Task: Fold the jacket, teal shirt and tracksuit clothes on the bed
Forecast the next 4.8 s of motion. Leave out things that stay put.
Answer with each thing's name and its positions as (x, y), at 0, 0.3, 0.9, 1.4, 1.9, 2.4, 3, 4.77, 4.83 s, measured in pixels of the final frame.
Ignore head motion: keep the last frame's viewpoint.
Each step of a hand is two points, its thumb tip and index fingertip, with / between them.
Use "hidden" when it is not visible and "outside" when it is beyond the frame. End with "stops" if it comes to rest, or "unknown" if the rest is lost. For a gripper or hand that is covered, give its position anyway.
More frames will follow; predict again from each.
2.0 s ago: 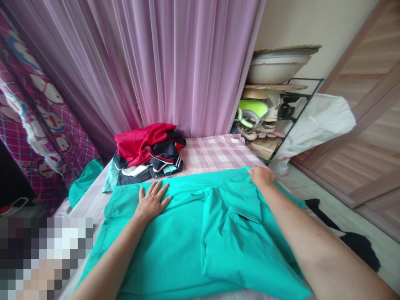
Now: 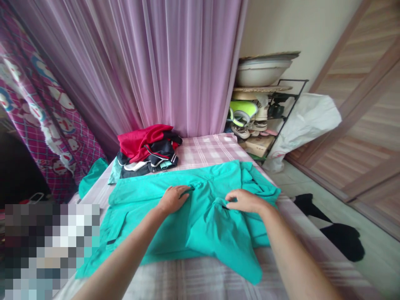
left hand: (188, 194)/(192, 188) (216, 197)/(212, 180) (149, 157)/(143, 148) (127, 180)/(123, 176) (124, 190)/(112, 180) (155, 189)/(150, 179) (156, 189)/(150, 178) unknown
right hand: (229, 205)/(227, 205) (225, 186)/(223, 190) (227, 183)/(222, 180) (221, 180)/(218, 175) (198, 172)/(194, 167) (173, 186)/(176, 177) (218, 172)/(220, 165) (181, 205)/(179, 205) (184, 203)/(181, 204)

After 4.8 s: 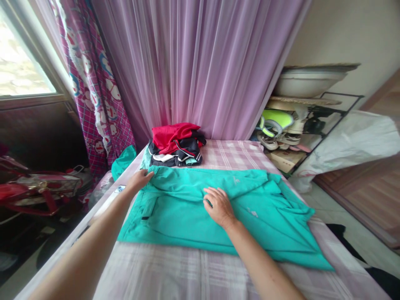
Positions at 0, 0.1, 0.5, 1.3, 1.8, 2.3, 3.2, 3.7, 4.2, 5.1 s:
right hand: (205, 200)/(202, 201) (208, 199)/(205, 200) (223, 196)/(219, 196) (253, 183)/(251, 179) (219, 193)/(218, 184) (253, 187)/(252, 188) (211, 179)/(210, 171) (242, 174)/(247, 169) (231, 174)/(232, 167) (215, 191)/(216, 183)

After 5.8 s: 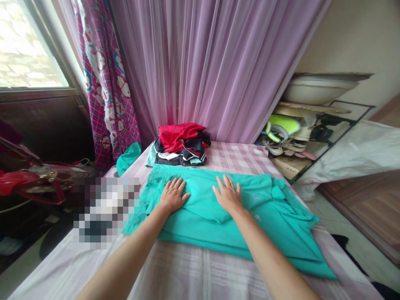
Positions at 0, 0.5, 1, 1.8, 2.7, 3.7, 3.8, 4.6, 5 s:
left hand: (189, 194)/(186, 183) (188, 194)/(186, 183) (201, 206)/(202, 198) (214, 214)/(217, 211) (215, 221)/(213, 221) (225, 222)/(221, 200) stops
right hand: (215, 187)/(217, 177) (223, 190)/(225, 181) (239, 196)/(240, 188) (239, 195)/(240, 188) (238, 195)/(239, 188) (248, 190)/(248, 184) (243, 185)/(243, 179) (264, 174)/(261, 172) (254, 177)/(252, 176)

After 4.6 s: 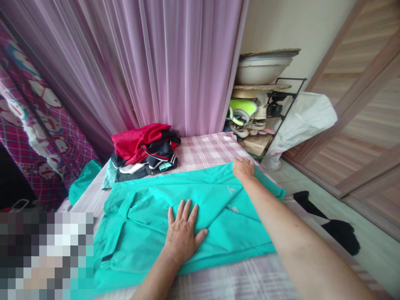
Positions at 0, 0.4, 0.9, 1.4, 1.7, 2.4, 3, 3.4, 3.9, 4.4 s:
left hand: (205, 230)/(198, 205) (204, 230)/(198, 206) (204, 230)/(198, 206) (205, 230)/(199, 206) (207, 231)/(198, 205) (202, 224)/(195, 203) (165, 208)/(157, 194) (165, 208)/(157, 195) (131, 239)/(132, 225) (124, 244)/(126, 228)
right hand: (234, 163)/(232, 161) (227, 168)/(226, 166) (221, 165)/(221, 166) (219, 168)/(221, 163) (221, 169)/(223, 163) (204, 194)/(202, 184) (197, 199)/(195, 186) (190, 217)/(189, 202) stops

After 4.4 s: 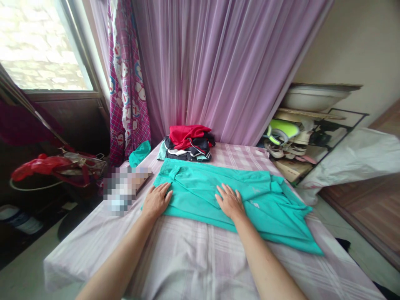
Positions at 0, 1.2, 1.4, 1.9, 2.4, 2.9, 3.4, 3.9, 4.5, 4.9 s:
teal jacket: (224, 200) (224, 200) (224, 200) (224, 200) (224, 200) (224, 200) (216, 196) (227, 194) (240, 204) (239, 208)
left hand: (172, 191)/(172, 184) (171, 190)/(172, 184) (171, 190)/(172, 185) (171, 190)/(171, 185) (161, 190)/(162, 185) (155, 195)/(150, 189) (153, 197)/(149, 201) (180, 181)/(178, 177) (241, 206)/(241, 201) (213, 174)/(211, 173)
right hand: (217, 194)/(217, 186) (227, 197)/(226, 189) (230, 198)/(228, 191) (229, 199)/(228, 192) (230, 200)/(228, 193) (183, 162)/(181, 161) (171, 162)/(171, 161) (199, 148)/(197, 148) (233, 163)/(230, 165) (240, 170)/(242, 167)

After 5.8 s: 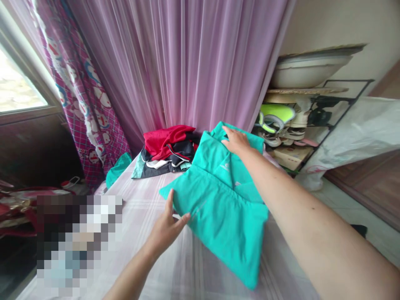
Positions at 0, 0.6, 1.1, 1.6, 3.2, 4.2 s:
teal jacket: (222, 193) (217, 202) (216, 217) (219, 217) (218, 216) (217, 200)
left hand: (186, 214)/(173, 194) (173, 205)/(168, 204) (173, 221)/(168, 216) (184, 208)/(183, 194) (164, 275)/(179, 235) (184, 173)/(177, 172)
right hand: (222, 140)/(224, 129) (259, 196)/(258, 194) (258, 216)/(256, 219) (259, 213)/(257, 197) (287, 292)/(268, 255) (246, 177)/(254, 170)

